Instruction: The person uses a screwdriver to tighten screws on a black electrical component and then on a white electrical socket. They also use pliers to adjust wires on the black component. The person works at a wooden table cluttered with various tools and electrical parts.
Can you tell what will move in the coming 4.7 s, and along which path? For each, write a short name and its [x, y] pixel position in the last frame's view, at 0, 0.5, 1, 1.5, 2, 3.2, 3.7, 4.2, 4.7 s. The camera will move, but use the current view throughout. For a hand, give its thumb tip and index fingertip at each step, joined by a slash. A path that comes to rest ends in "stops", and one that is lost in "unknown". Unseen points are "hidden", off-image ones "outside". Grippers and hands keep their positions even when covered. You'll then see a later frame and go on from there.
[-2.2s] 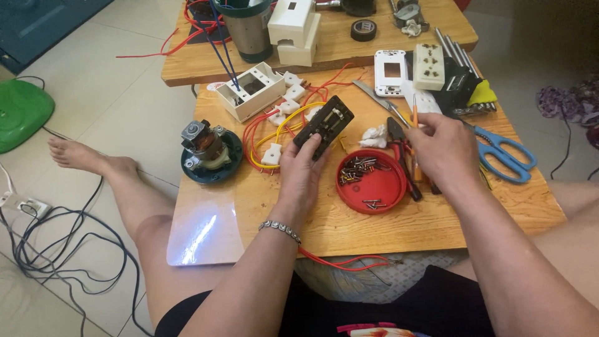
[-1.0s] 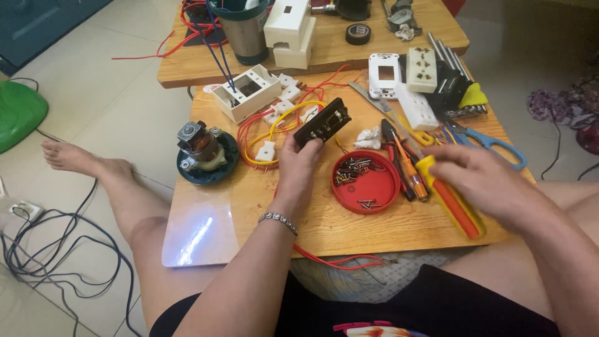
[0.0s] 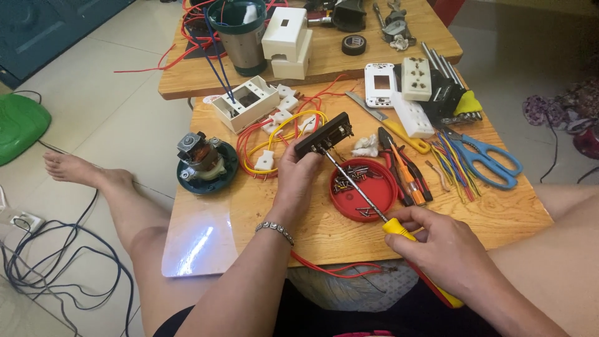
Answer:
right hand: [391, 242]/[396, 230] [395, 238]/[386, 229] [388, 239]/[388, 241] [389, 237]/[385, 242] [397, 229]/[385, 241] [399, 246]/[402, 235] [410, 233]/[395, 245] [406, 230]/[398, 233] [399, 249]/[403, 239]

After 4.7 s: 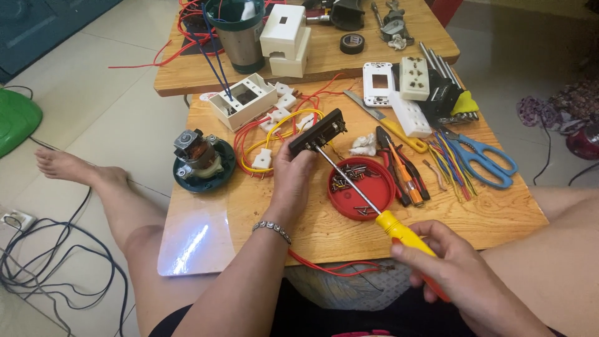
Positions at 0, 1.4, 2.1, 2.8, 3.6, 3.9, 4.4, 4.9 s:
right hand: [398, 249]/[401, 239] [401, 226]/[386, 216] [403, 239]/[396, 236] [408, 232]/[389, 234] [394, 256]/[402, 245] [403, 237]/[395, 241] [402, 245]/[403, 238] [414, 230]/[395, 243]

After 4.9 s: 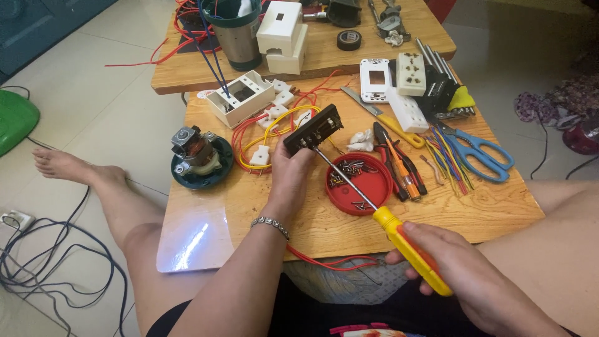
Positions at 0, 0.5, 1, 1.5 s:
right hand: [411, 224]/[392, 238] [405, 229]/[391, 236] [402, 226]/[381, 222] [403, 223]/[382, 244]

